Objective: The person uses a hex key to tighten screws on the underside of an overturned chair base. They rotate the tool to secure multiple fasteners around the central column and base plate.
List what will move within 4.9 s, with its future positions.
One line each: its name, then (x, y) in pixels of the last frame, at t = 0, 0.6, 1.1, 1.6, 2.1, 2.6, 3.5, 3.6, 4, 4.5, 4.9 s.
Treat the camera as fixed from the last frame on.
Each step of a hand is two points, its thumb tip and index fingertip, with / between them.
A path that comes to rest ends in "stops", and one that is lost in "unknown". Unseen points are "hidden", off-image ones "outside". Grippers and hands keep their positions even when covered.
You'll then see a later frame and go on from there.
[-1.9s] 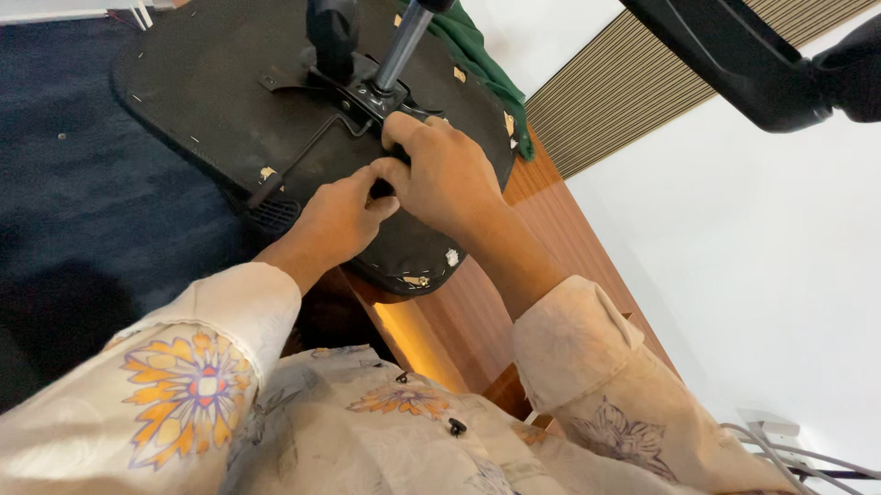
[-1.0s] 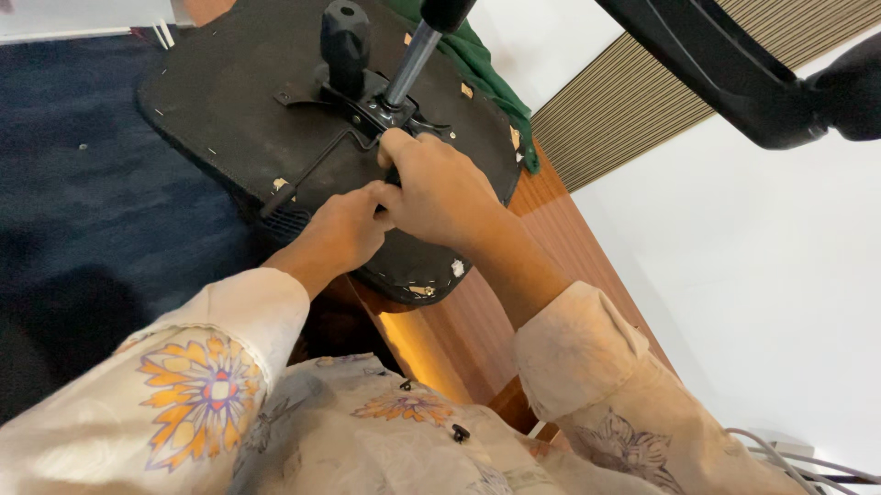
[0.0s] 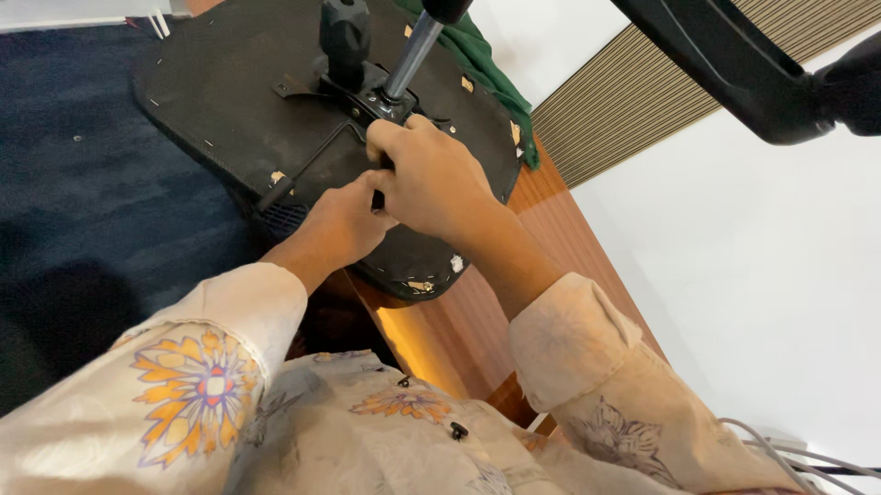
black-handled screwdriver: (381, 186) (389, 173) (391, 171) (389, 183) (386, 187) stops
left hand: (397, 214)/(379, 186) (395, 207)/(377, 193) (390, 206)/(381, 200) (389, 216)/(380, 201) (372, 247)/(363, 205) (370, 387)/(347, 378) (351, 398)/(351, 390) (351, 400)/(346, 388) (359, 399)/(355, 391) (360, 367)/(364, 361) (360, 240)/(339, 220)
right hand: (378, 183)/(389, 166) (385, 184)/(383, 156) (393, 181)/(387, 148) (381, 175)/(401, 153) (372, 170)/(402, 156) (380, 177)/(404, 153) (379, 177)/(389, 151) (379, 178)/(388, 154) (384, 173)/(391, 148) (376, 180)/(377, 149) (386, 185)/(385, 153)

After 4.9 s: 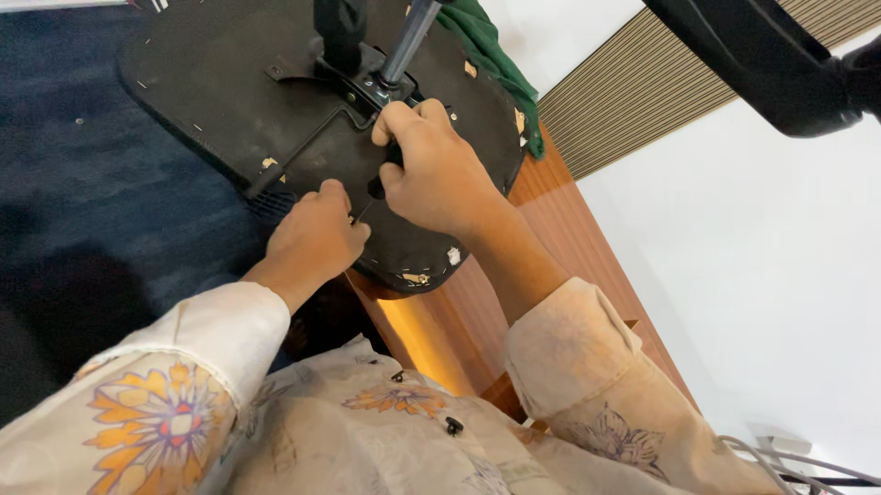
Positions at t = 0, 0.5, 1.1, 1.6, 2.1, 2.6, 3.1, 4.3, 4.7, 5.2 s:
left hand: (362, 227)/(340, 206) (390, 203)/(368, 192) (392, 189)/(376, 174) (396, 195)/(388, 177) (394, 199)/(387, 181) (408, 199)/(376, 189) (399, 194)/(387, 186) (356, 233)/(356, 216) stops
right hand: (388, 171)/(386, 138) (382, 159)/(405, 143) (366, 161)/(395, 151) (386, 161)/(409, 146) (404, 180)/(401, 151) (375, 155)/(401, 151) (378, 170)/(393, 152) (399, 188)/(389, 152) (377, 177)/(384, 155) (386, 186)/(386, 158)

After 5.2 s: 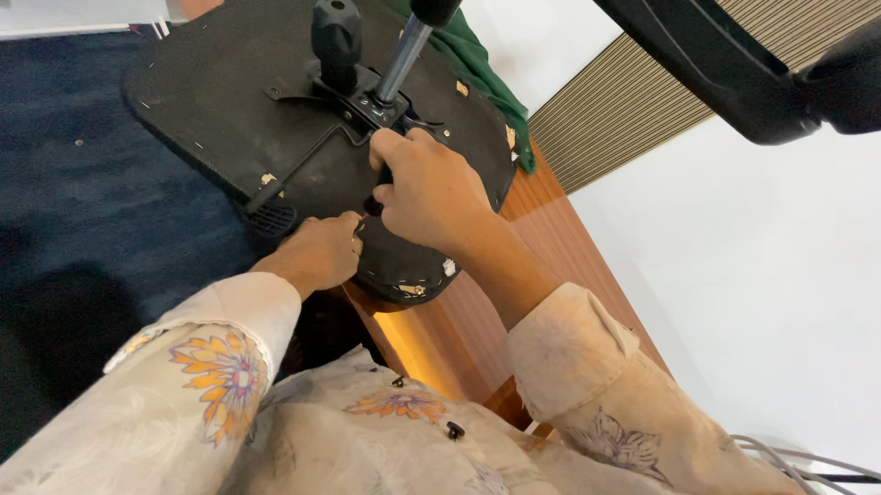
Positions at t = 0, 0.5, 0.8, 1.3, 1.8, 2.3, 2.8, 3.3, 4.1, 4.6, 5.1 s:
black-handled screwdriver: (380, 191) (372, 193) (378, 192) (377, 193) (387, 191) (385, 192) (383, 191) (386, 193) (383, 191) (402, 153) (373, 150)
left hand: (352, 243)/(349, 231) (350, 246)/(350, 232) (351, 245)/(352, 231) (352, 245)/(353, 234) (346, 248)/(354, 233) (351, 245)/(351, 236) (352, 243)/(352, 234) (342, 249)/(353, 229) (342, 251)/(354, 230) (353, 199)/(360, 175) (278, 205)/(269, 207)
right hand: (383, 198)/(383, 171) (362, 190)/(382, 170) (380, 202)/(379, 166) (372, 191)/(386, 167) (392, 199)/(392, 162) (387, 196)/(395, 169) (380, 189)/(397, 166) (395, 206)/(387, 171) (381, 196)/(396, 170) (401, 150)/(416, 124) (386, 155)/(401, 126)

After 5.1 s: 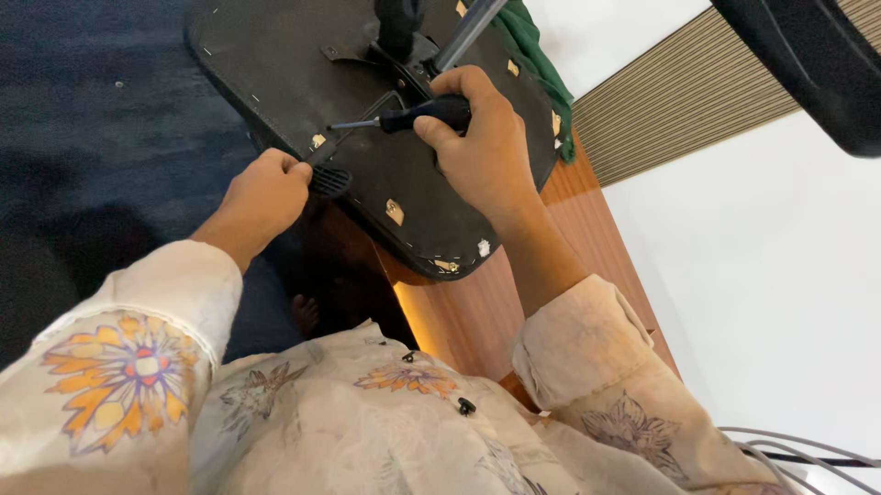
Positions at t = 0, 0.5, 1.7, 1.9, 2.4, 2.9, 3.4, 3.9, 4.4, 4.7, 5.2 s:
black-handled screwdriver: (410, 118) (375, 108) (351, 104) (361, 102) (347, 117) (343, 122) (350, 123) (348, 130) (348, 130) (358, 130) (359, 127)
left hand: (305, 167)/(296, 169) (314, 149)/(314, 118) (322, 153)/(308, 130) (325, 154)/(306, 131) (324, 154)/(313, 132) (317, 154)/(312, 132) (316, 160)/(313, 138) (321, 166)/(315, 151) (324, 165)/(317, 154) (336, 166)/(326, 157) (342, 176)/(331, 152)
right hand: (423, 125)/(441, 96) (383, 123)/(384, 80) (370, 109)/(348, 74) (377, 108)/(363, 75) (350, 111)/(359, 85) (340, 122)/(367, 104) (354, 136)/(370, 103) (363, 155)/(362, 110) (366, 157)/(361, 114) (357, 143)/(380, 127) (369, 143)/(376, 111)

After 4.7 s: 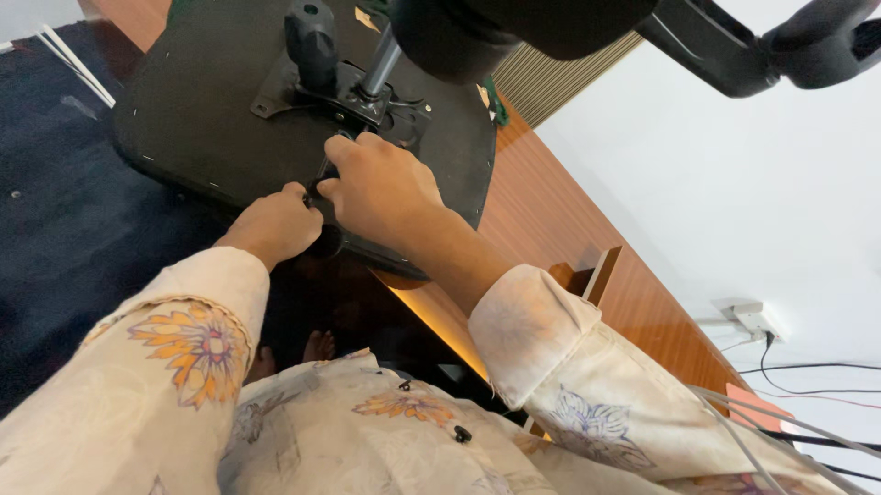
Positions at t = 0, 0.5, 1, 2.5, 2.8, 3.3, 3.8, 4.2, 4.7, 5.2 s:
black-handled screwdriver: (325, 179) (326, 177) (322, 189) (336, 183) (344, 182) (332, 181) (315, 181) (305, 181) stops
left hand: (310, 209)/(295, 202) (318, 217)/(299, 196) (319, 215)/(299, 204) (322, 219)/(308, 200) (320, 221)/(307, 201) (311, 220)/(298, 199) (296, 218)/(286, 191) (293, 213)/(282, 188) stops
right hand: (329, 192)/(344, 169) (340, 189)/(337, 156) (334, 203)/(321, 167) (342, 197)/(339, 156) (359, 193)/(351, 157) (352, 193)/(341, 154) (326, 199)/(320, 159) (303, 193)/(324, 170) (311, 185)/(309, 157) (308, 180)/(319, 153)

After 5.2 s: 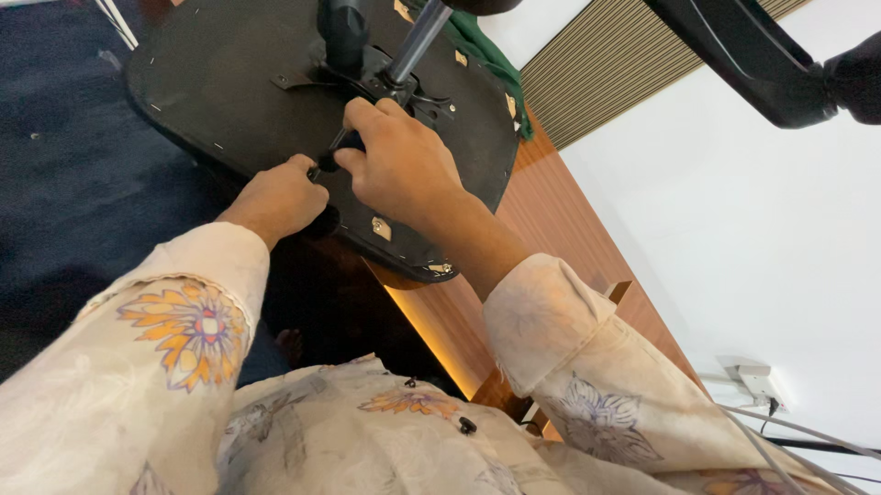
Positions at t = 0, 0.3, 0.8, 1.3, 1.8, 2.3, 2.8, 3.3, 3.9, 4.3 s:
right hand: (342, 157)/(356, 133) (333, 167)/(346, 134) (325, 161)/(343, 140) (335, 151)/(357, 136) (333, 163)/(346, 136) (342, 175)/(341, 140) (342, 177)/(341, 136) (332, 177)/(339, 132) (322, 178)/(334, 132) (313, 163)/(348, 148)

